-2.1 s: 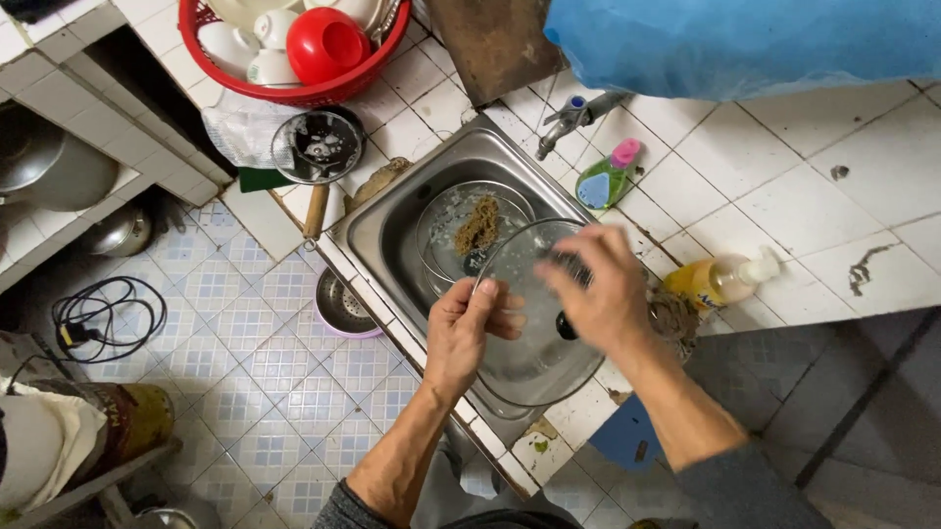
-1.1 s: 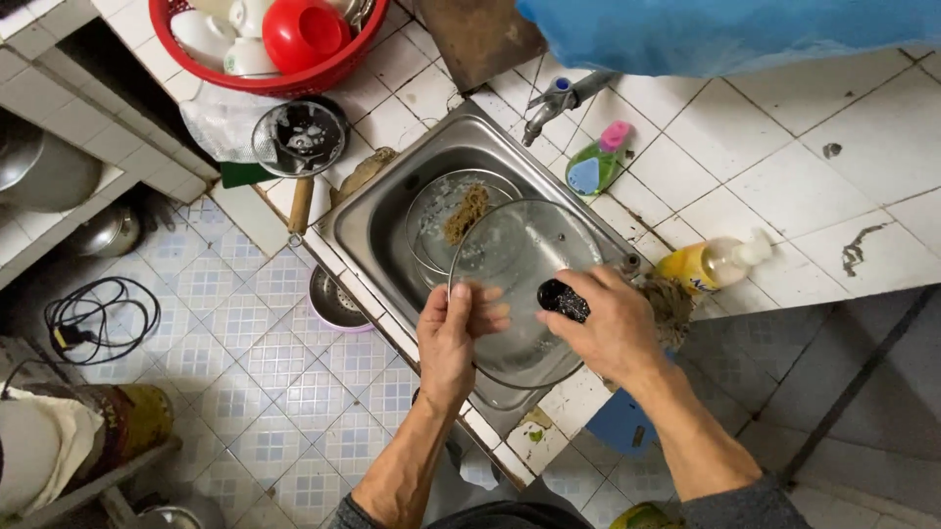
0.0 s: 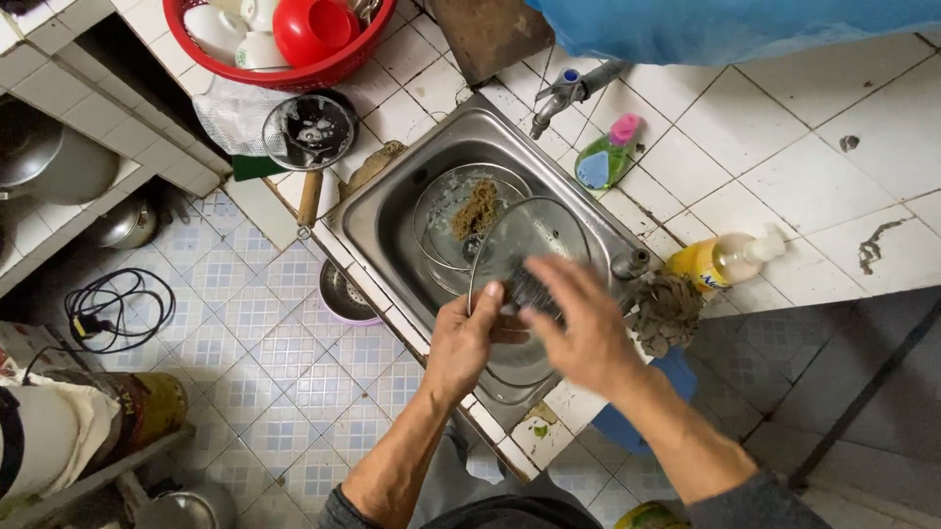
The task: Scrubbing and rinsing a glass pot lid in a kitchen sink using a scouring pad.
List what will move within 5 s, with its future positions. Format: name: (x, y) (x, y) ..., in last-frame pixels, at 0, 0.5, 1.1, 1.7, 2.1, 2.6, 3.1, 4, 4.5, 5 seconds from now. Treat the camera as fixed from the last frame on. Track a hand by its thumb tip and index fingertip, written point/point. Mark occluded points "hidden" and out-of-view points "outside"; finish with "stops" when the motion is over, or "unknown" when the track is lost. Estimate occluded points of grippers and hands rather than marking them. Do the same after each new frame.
small glass lid with black knob: (529, 291) (521, 283) (523, 294) (535, 332) (545, 335) (547, 341) (549, 339) stops
steel wool scouring pad: (531, 289) (491, 327) (616, 286) (612, 325) (613, 320) (607, 336) (584, 362) (582, 363) (596, 340) (537, 317)
left hand: (500, 287)/(519, 302) (456, 271)/(496, 280) (442, 301)/(480, 293) (506, 327)/(475, 326) (517, 318)/(484, 326) (514, 312)/(489, 336) (515, 309)/(489, 332) (518, 312)/(494, 333) (505, 310)/(489, 331) (486, 313)/(490, 333)
right hand: (532, 309)/(528, 260) (494, 350)/(488, 315) (598, 280)/(612, 256) (591, 327)/(607, 295) (592, 329)/(611, 301) (590, 341)/(608, 320) (571, 368)/(575, 345) (569, 360)/(568, 353) (581, 344)/(592, 327) (536, 327)/(533, 298)

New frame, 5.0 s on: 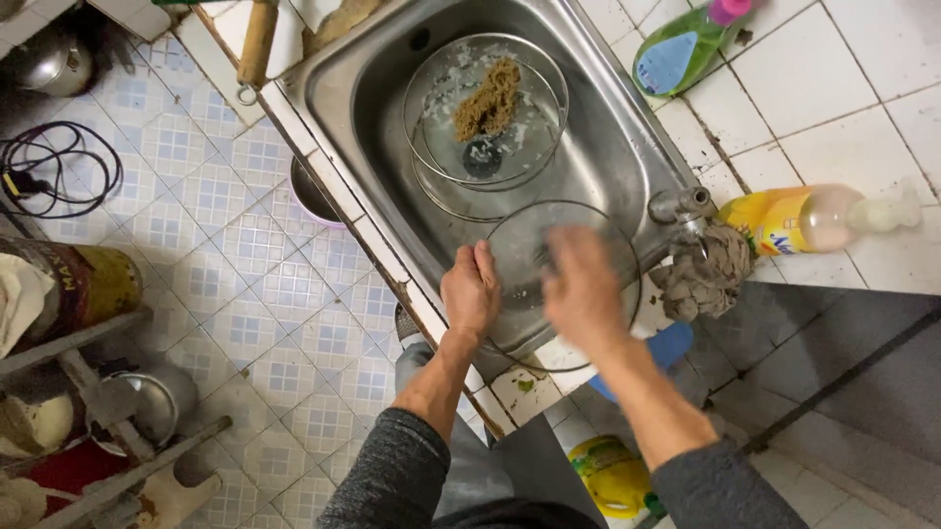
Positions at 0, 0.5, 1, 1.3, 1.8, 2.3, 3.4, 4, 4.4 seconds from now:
small glass lid with black knob: (562, 285) (563, 294) (566, 295) (563, 297) (563, 294) (561, 291) (550, 293) (471, 81) (489, 86)
steel wool scouring pad: (548, 259) (562, 239) (580, 234) (571, 233) (557, 244) (551, 226) (573, 344) (607, 367) (594, 376)
left hand: (484, 243)/(484, 266) (492, 248)/(490, 270) (492, 253)/(489, 274) (491, 252)/(489, 274) (494, 250)/(491, 274) (490, 249)/(490, 271) (496, 248)/(497, 272) (440, 61)/(399, 113) (524, 103)/(491, 111)
right hand: (545, 271)/(548, 234) (554, 249)/(562, 217) (563, 243)/(576, 218) (558, 240)/(570, 214) (550, 253)/(548, 243) (546, 234)/(545, 220) (554, 351)/(566, 319) (595, 368)/(612, 345) (575, 388)/(603, 355)

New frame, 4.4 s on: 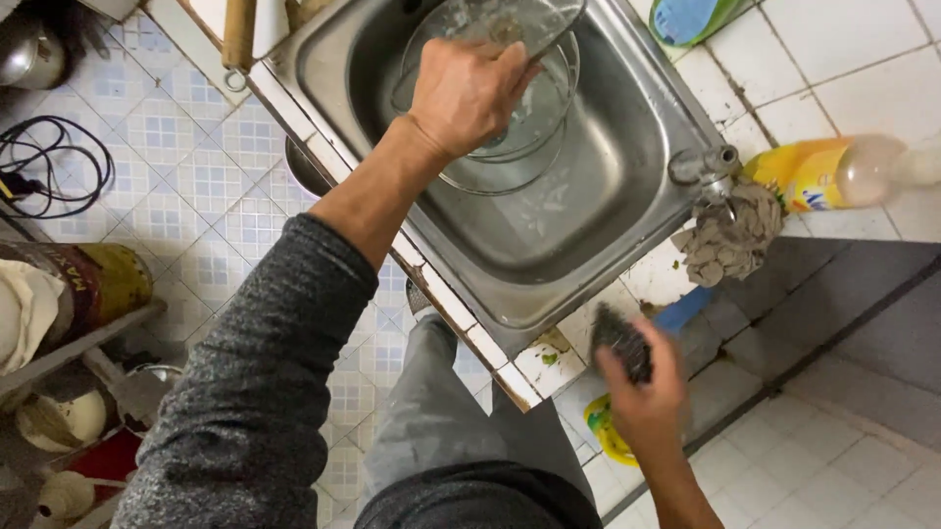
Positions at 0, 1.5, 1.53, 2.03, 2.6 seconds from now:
small glass lid with black knob: (500, 47) (433, 49) (425, 45) (449, 119) (511, 150)
steel wool scouring pad: (620, 344) (616, 251) (615, 247) (571, 159) (571, 159)
left hand: (538, 63)/(503, 75) (374, 27)/(391, 64) (362, 35)/(381, 67) (335, 136)/(361, 144) (436, 166)/(431, 167)
right hand: (603, 358)/(629, 323) (620, 244)/(630, 222) (615, 242)/(628, 219) (567, 177)/(585, 143) (583, 173)/(577, 160)

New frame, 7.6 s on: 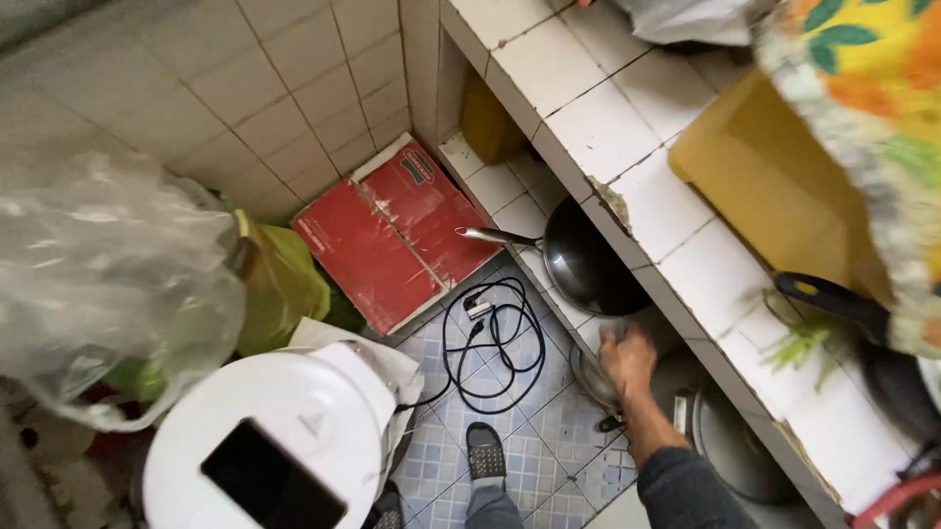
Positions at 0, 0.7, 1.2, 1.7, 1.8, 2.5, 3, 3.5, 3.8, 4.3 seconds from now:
large glass lid with dark knob: (597, 257) (595, 266) (584, 294) outside outside outside hidden hidden hidden hidden
right hand: (602, 331)/(619, 330) (600, 249)/(612, 259) (587, 316)/(604, 312) outside outside outside unknown

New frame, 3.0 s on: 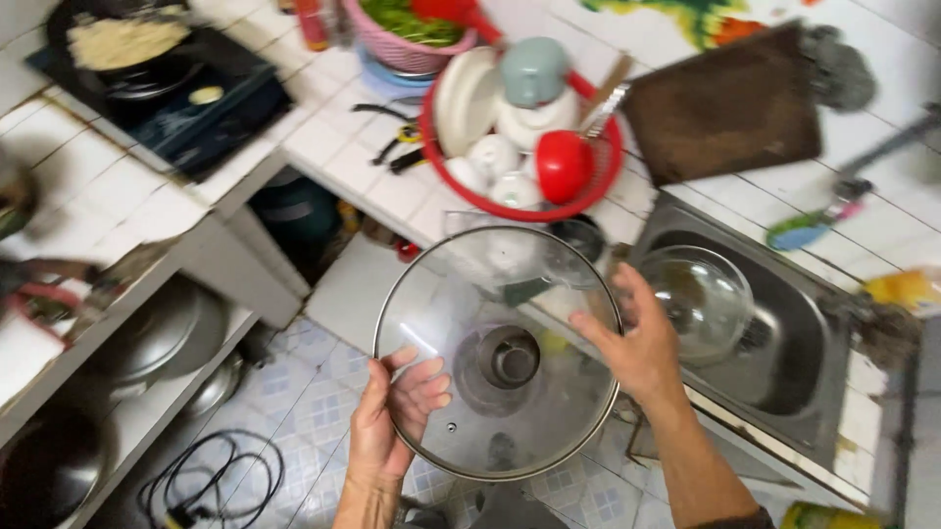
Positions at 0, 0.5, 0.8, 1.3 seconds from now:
large glass lid with dark knob: (497, 353) (643, 339) (682, 334) (732, 343)
left hand: (374, 366)/(414, 355) (524, 324)/(546, 330) (579, 306)/(605, 311) (646, 307)/(660, 315)
right hand: (575, 315)/(621, 267) (752, 308)/(735, 302) (751, 304)/(783, 317) (807, 313)/(790, 321)

